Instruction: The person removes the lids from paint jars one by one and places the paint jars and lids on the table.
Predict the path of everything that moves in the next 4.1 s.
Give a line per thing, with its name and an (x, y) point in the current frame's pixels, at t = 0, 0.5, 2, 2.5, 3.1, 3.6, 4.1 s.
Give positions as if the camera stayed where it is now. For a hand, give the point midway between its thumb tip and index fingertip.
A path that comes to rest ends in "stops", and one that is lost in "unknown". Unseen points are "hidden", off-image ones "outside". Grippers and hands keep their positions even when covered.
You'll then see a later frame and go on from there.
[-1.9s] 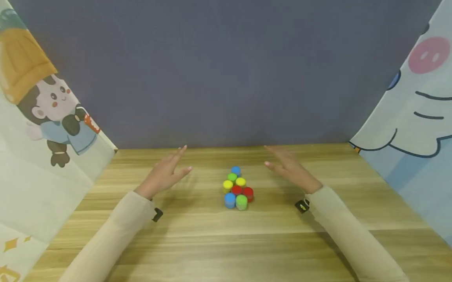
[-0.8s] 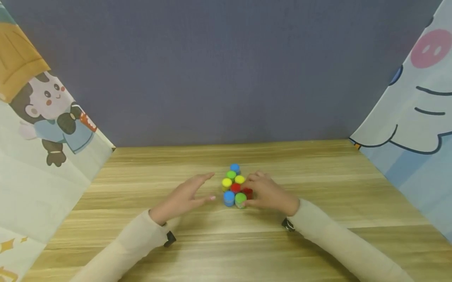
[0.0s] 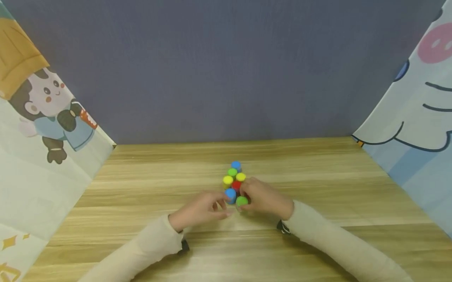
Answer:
green paint jar: (242, 206) (242, 212) (244, 216) stops
green jar lid: (242, 201) (242, 208) (244, 212) stops
left hand: (232, 212) (238, 215) (247, 222) (248, 224) (249, 225) stops
right hand: (244, 207) (243, 214) (243, 219) stops

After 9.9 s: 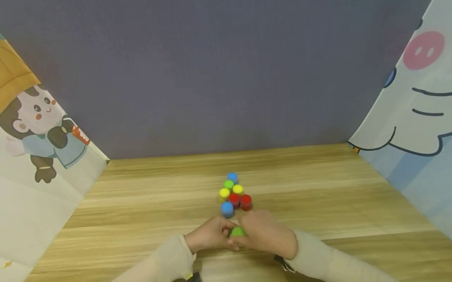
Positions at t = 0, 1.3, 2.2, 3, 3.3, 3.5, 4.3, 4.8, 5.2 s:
green jar lid: (238, 232) (238, 232) (238, 234) (238, 232) (238, 233) (238, 232) (238, 232) (240, 227) (247, 209)
right hand: (235, 236) (233, 238) (234, 237) (234, 237) (235, 239) (233, 236) (237, 238) (240, 232) (250, 215)

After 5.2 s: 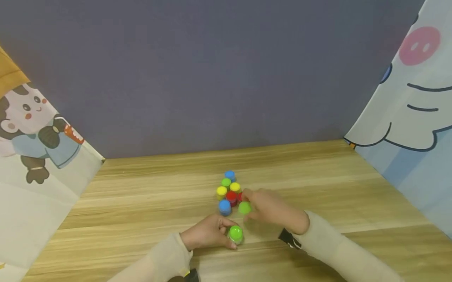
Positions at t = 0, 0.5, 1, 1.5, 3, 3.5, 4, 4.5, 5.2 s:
green paint jar: (236, 234) (232, 229) (225, 213) (209, 193) (202, 173) stops
green jar lid: (244, 208) (257, 183) (258, 176) stops
red paint jar with lid: (242, 197) (242, 197) (242, 197) (242, 197) (242, 197) (242, 199) (241, 199) (242, 200) (236, 216)
left hand: (242, 245) (239, 237) (230, 221) (215, 198) (206, 176) (207, 177) (207, 177) (198, 176) (219, 206)
right hand: (247, 213) (259, 186) (260, 179) (259, 178) (253, 186) (245, 201) (244, 202) (245, 203) (239, 222)

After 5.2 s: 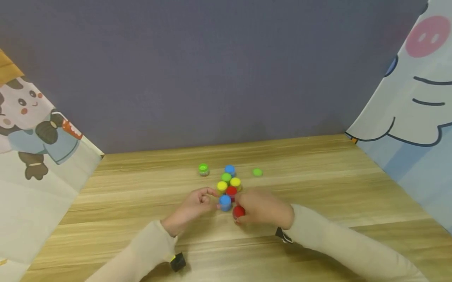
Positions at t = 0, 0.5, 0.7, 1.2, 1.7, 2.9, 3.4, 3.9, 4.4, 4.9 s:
red paint jar with lid: (239, 213) (234, 227) (233, 230) stops
left hand: (221, 203) (233, 230) (235, 233) (239, 235) (239, 238) (239, 242) stops
right hand: (241, 218) (237, 231) (235, 233) (236, 233) (233, 235) (234, 238) (233, 239) (235, 239) (232, 239) (231, 237)

